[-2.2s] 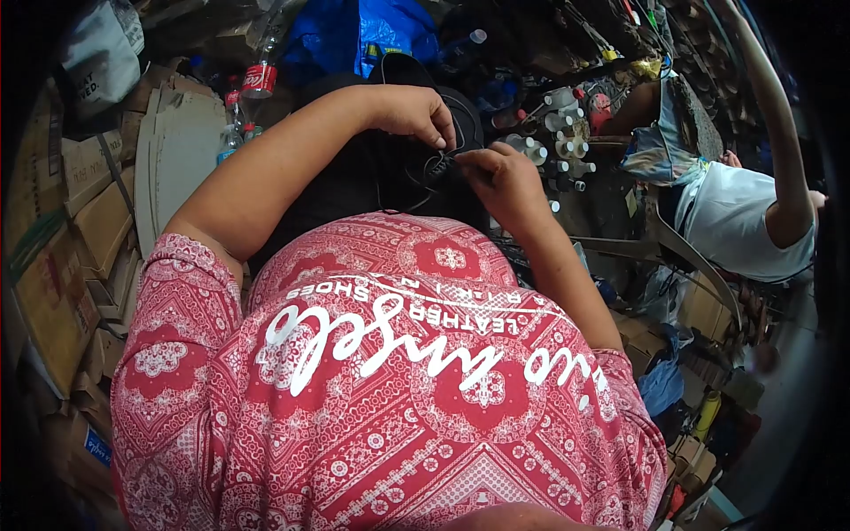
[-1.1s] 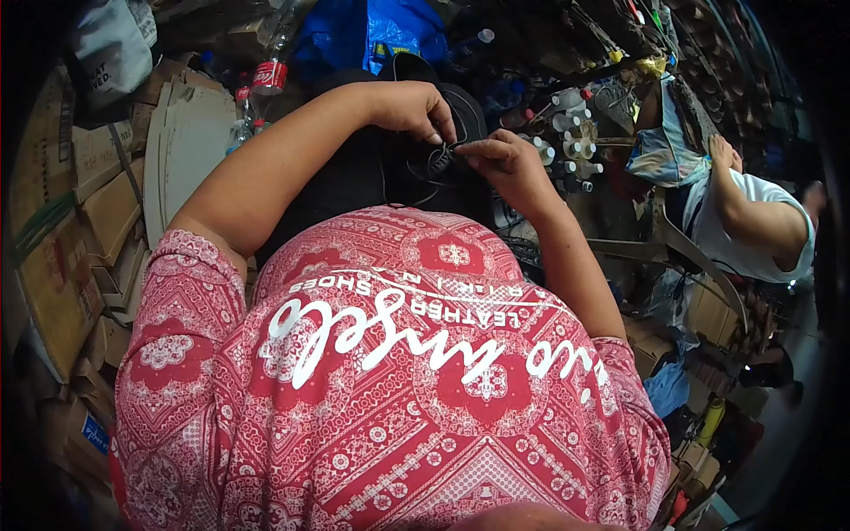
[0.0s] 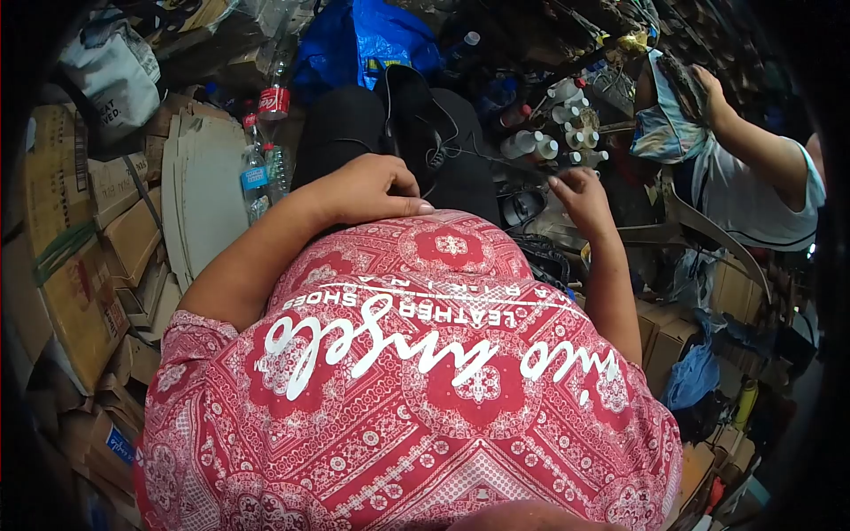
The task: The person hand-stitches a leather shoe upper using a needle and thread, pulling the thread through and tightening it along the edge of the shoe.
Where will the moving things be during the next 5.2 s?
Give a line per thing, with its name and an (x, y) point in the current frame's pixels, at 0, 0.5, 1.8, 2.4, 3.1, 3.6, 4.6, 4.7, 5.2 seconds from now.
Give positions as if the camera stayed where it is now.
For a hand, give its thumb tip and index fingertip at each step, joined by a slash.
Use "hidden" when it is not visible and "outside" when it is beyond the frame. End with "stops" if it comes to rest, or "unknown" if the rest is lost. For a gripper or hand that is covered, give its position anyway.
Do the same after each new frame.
black thread with needles: (458, 150) (440, 151) (439, 146) (447, 155) (428, 154) (436, 155) stops
left hand: (415, 205)/(408, 196) (304, 144)/(328, 99) (234, 16)/outside (433, 150)/(447, 141) (389, 160)/(404, 152) (402, 151)/(419, 145) (408, 159)/(422, 153) (404, 159)/(416, 148) (426, 160)/(428, 150)
right hand: (551, 183)/(557, 180) (472, 173)/(476, 147) (479, 159)/(469, 149) (475, 164)/(463, 157) (467, 174)/(455, 163) (470, 163)/(454, 154) (460, 170)/(446, 157) (457, 166)/(446, 151) (447, 161)/(445, 151)

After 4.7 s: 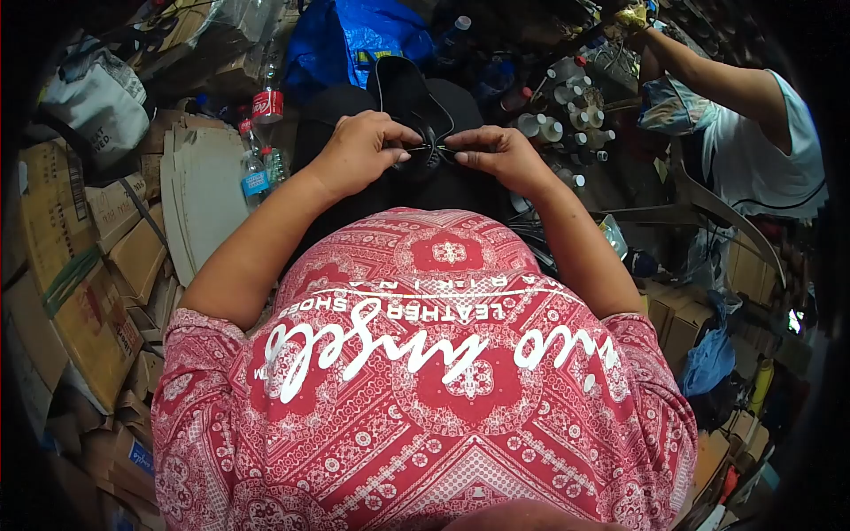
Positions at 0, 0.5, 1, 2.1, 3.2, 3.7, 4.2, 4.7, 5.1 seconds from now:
black thread with needles: (433, 146) (438, 149) (440, 152) (437, 152) (393, 181) (415, 172) (427, 171) (422, 177) (422, 180)
left hand: (403, 155)/(414, 143) (426, 154)/(427, 143) (395, 150)/(397, 147) (407, 162)/(410, 159) (260, 172)/(258, 168) (250, 135)/(260, 103) (419, 155)/(421, 142) (420, 159)/(430, 151) (414, 170)/(434, 161)
right hand: (457, 158)/(446, 143) (448, 153)/(445, 143) (465, 155)/(468, 147) (456, 161)/(454, 156) (494, 174)/(486, 169) (568, 196)/(555, 174) (459, 157)/(449, 148) (448, 171)/(445, 161) (466, 174)/(449, 170)

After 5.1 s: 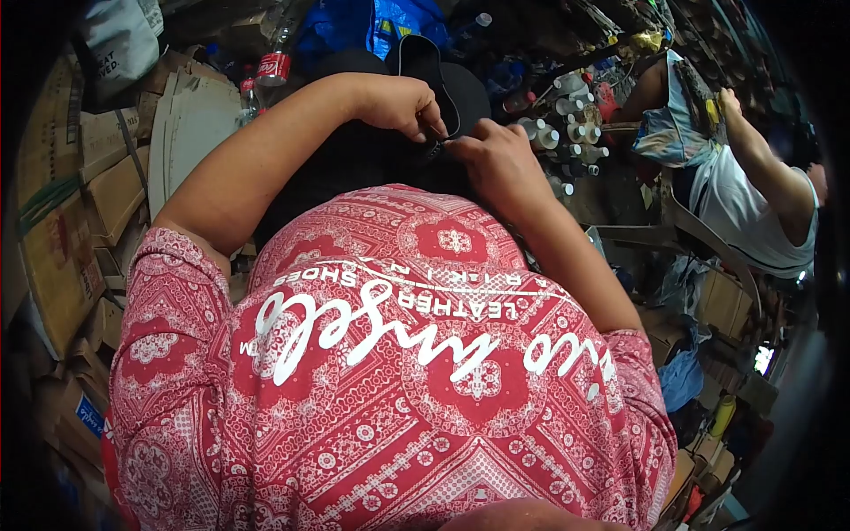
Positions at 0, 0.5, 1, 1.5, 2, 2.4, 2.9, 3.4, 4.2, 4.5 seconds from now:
black leather shoe upper: (425, 98) (419, 97) (419, 97) (419, 97) (419, 97) (421, 95) (386, 69) (384, 66) (440, 88) (446, 89)
black thread with needles: (441, 139) (432, 134) (438, 126) (434, 133) (437, 121) stops
left hand: (420, 143)/(440, 139) (425, 129)/(436, 115) (307, 146)/(299, 141) (322, 28)/(304, 62) (281, 32)/(293, 62) (413, 56)/(389, 33) (327, 43)/(317, 34) (329, 43)/(317, 38) (391, 111)/(394, 109) (401, 119)/(408, 120)
right hand: (472, 155)/(455, 149) (456, 145)/(449, 138) (650, 147)/(630, 130) (542, 202)/(553, 214) (538, 193)/(527, 201) (463, 103)/(460, 72) (428, 127)/(443, 100) (426, 124)/(439, 102) (460, 128)/(462, 131) (465, 135)/(468, 137)

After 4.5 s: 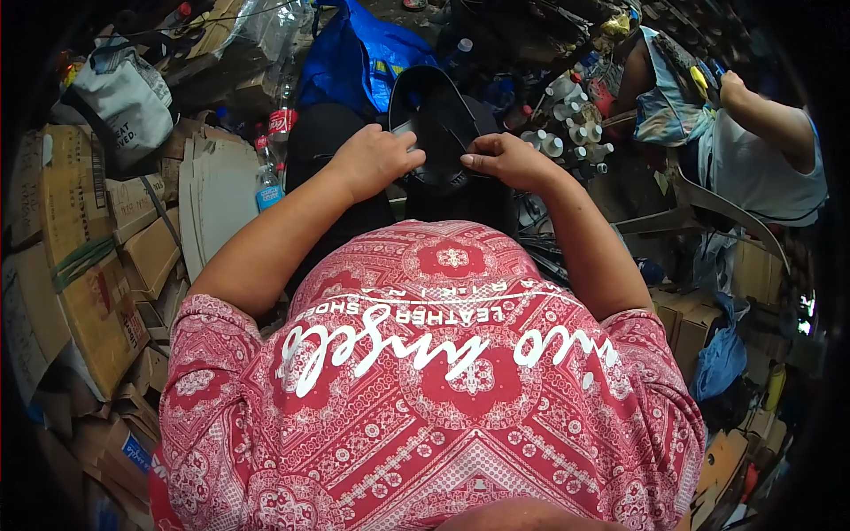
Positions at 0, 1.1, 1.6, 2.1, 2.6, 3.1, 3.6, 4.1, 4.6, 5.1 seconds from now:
black thread with needles: (449, 162) (474, 171) (448, 159) (444, 160) (444, 160) (424, 159) (431, 167) (415, 169) (434, 159) (436, 165)
left hand: (400, 160)/(406, 159) (450, 156)/(440, 145) (443, 152)/(451, 151) (437, 161)/(451, 155) (437, 161)/(453, 154) (371, 86)/(392, 68) (144, 49)/(146, 40) (393, 180)/(402, 173) (409, 160)/(421, 156) (411, 168)/(422, 165)
right hand: (460, 163)/(465, 164) (502, 184)/(512, 193) (481, 169)/(468, 158) (475, 172)/(465, 162) (477, 170)/(465, 164) (463, 170)/(456, 161) (478, 180)/(457, 164) (474, 189)/(453, 168) (480, 168)/(457, 161) (475, 175)/(454, 167)

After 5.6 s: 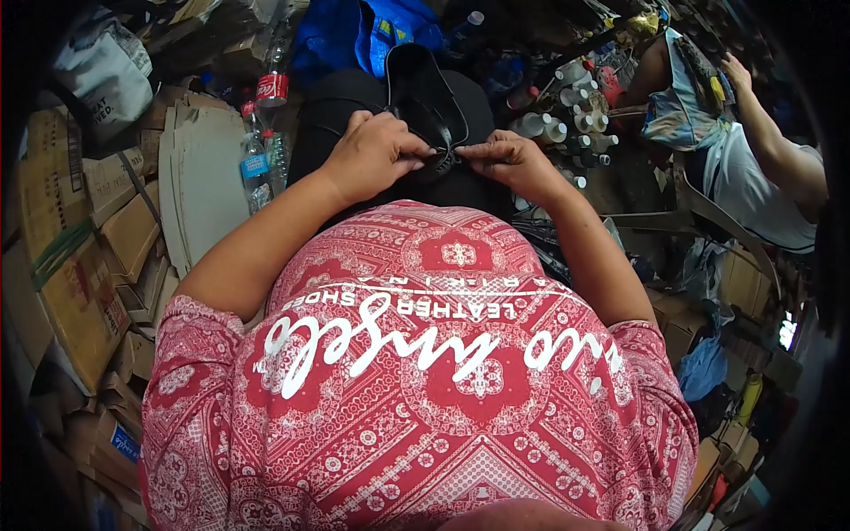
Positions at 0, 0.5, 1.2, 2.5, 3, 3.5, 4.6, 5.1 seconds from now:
left hand: (412, 165)/(425, 157) (433, 151)/(434, 138) (413, 147)/(411, 141) (424, 147)/(426, 142) (421, 148)/(421, 143) (421, 149)/(424, 144) (307, 129)/(312, 120) (323, 111)/(338, 81)
right hand: (477, 169)/(458, 154) (464, 160)/(456, 145) (479, 151)/(481, 147) (477, 159)/(471, 137) (496, 182)/(497, 171) (465, 154)/(463, 149) (526, 184)/(533, 180) (554, 186)/(545, 175)

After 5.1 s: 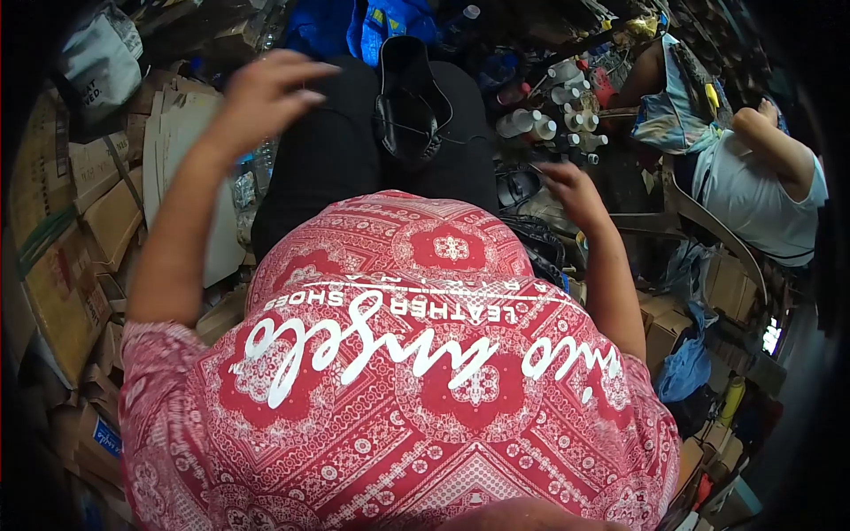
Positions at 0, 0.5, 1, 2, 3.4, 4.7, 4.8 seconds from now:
black leather shoe upper: (412, 101) (414, 101) (416, 100) (409, 104) (409, 104) (423, 72) (431, 72)
left hand: (313, 97)/(330, 66) (429, 137)/(435, 123) (422, 140)/(438, 135) (316, 162)/(311, 151) (285, 40)/(285, 35) (383, 44)/(383, 28) (396, 96)/(404, 80)
right hand: (544, 182)/(536, 172) (467, 141)/(461, 134) (458, 158)/(449, 146) (634, 142)/(616, 131) (527, 116)/(531, 83) (446, 118)/(456, 129) (451, 116)/(458, 129)

